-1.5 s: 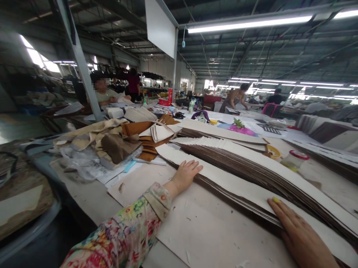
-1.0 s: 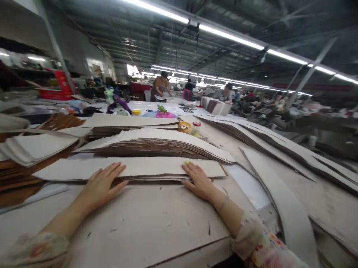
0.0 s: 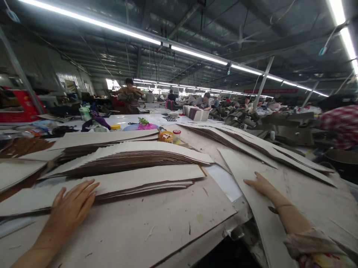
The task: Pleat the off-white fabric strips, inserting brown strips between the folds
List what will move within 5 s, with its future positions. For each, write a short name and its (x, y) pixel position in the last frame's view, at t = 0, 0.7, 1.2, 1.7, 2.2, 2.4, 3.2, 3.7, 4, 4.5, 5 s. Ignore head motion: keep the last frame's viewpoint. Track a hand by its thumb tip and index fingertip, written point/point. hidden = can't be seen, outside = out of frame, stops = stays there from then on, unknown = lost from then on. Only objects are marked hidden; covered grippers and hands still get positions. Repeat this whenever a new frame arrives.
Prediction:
bunch of off-white fabric strips with brown backing: (260, 205) (236, 219) (173, 255) (177, 264) (175, 252) (174, 250) (174, 258) (178, 262) (178, 259) (178, 262) (180, 263)
left hand: (92, 195)/(98, 184) (184, 246)/(187, 215) (163, 218)/(171, 205) (178, 253)/(182, 231) (175, 265)/(176, 237) (173, 265)/(173, 242) (172, 241)/(179, 223) (167, 235)/(167, 209) (169, 233)/(169, 211) (167, 234)/(168, 213) (168, 232)/(166, 223)

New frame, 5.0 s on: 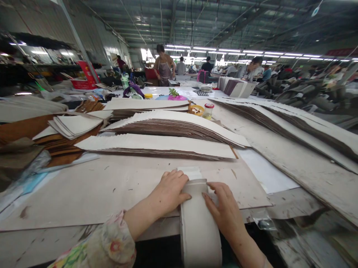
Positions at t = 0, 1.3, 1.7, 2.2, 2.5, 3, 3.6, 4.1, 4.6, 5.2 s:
left hand: (189, 195)/(188, 188) (201, 187)/(205, 188) (199, 189)/(203, 189) (188, 192)/(187, 185) (188, 192)/(187, 185) (187, 191)/(186, 190) (173, 184)/(177, 186) (177, 181)/(182, 184) (178, 181)/(179, 187) (183, 180)/(183, 181)
right hand: (207, 194)/(206, 184) (206, 195)/(203, 196) (206, 192)/(205, 174) (203, 193)/(193, 181) (204, 193)/(188, 184) (201, 195)/(190, 191) (192, 197)/(189, 187) (193, 198)/(189, 188) stops

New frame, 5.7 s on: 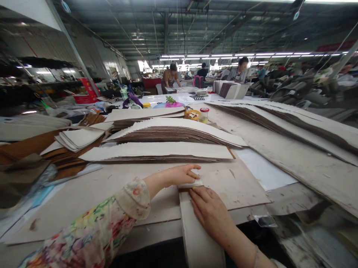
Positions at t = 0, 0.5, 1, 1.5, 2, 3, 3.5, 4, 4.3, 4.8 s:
left hand: (194, 183)/(201, 170) (191, 188)/(198, 186) (192, 187)/(197, 189) (194, 187)/(199, 190) (195, 190)/(200, 192) (181, 191)/(186, 190) (175, 194)/(180, 191) (170, 199)/(180, 193) (173, 180)/(179, 179) (184, 179)/(186, 183)
right hand: (194, 201)/(188, 192) (195, 203)/(188, 196) (195, 204)/(188, 198) (195, 204)/(188, 196) (196, 202)/(189, 198) (192, 193)/(189, 189) (193, 193)/(180, 191) (193, 196)/(181, 192) (189, 199)/(181, 192) (190, 200)/(182, 195)

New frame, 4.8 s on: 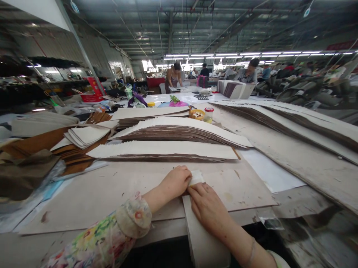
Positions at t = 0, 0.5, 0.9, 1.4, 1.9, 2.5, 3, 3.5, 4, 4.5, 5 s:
bunch of off-white fabric strips with brown backing: (202, 232) (201, 230) (200, 231) (201, 232) (204, 228) (205, 226) stops
left hand: (189, 178)/(191, 182) (193, 182)/(198, 178) (197, 182)/(202, 180) (200, 183)/(203, 186) (187, 185)/(191, 179) (187, 184)/(189, 185) (183, 186)/(184, 185) (174, 186)/(180, 186) (193, 172)/(189, 174) (194, 174)/(199, 174) (197, 175)/(200, 178)
right hand: (194, 199)/(187, 194) (194, 197)/(187, 191) (195, 198)/(191, 196) (195, 198)/(192, 198) (196, 190)/(194, 175) (193, 192)/(189, 182) (191, 191)/(183, 184) (193, 192)/(187, 184) (197, 192)/(190, 186) (197, 191)/(190, 188) (197, 191)/(191, 190)

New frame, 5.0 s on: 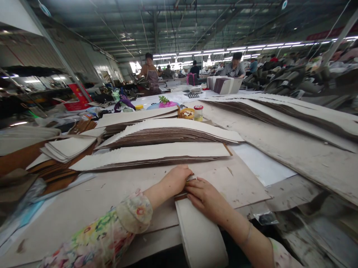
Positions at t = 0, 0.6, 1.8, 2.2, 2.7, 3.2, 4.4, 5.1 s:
bunch of off-white fabric strips with brown backing: (199, 229) (199, 231) (198, 226) (198, 225) (198, 227) (199, 227) (197, 222) (196, 222)
left hand: (189, 178)/(192, 180) (181, 181)/(185, 177) (175, 184)/(174, 182) (169, 188)/(174, 184) (182, 194)/(182, 182) (182, 208)/(179, 180) (188, 211)/(194, 196) (188, 208)/(196, 196)
right hand: (189, 195)/(183, 195) (187, 192)/(186, 194) (181, 184)/(177, 180) (181, 185)/(179, 184) (185, 182)/(184, 185) (196, 171)/(194, 177) (195, 187)/(192, 180) (198, 185)/(191, 182)

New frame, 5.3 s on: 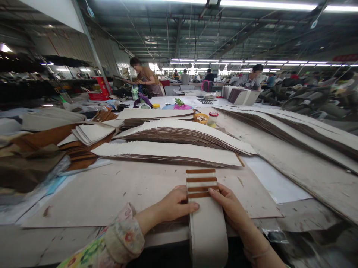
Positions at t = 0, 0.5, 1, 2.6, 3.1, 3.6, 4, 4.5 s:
bunch of off-white fabric strips with brown backing: (208, 222) (207, 222) (209, 229) (230, 221) (229, 219) (241, 237) (248, 256) outside
left hand: (201, 207)/(208, 199) (201, 207)/(207, 205) (207, 219)/(213, 206) unknown
right hand: (211, 189)/(204, 184) (208, 193)/(206, 180) (215, 253)/(221, 221) (239, 235)/(225, 220) (238, 233)/(224, 221) (245, 202)/(236, 190) (243, 225)/(239, 223) (260, 253)/(242, 243)

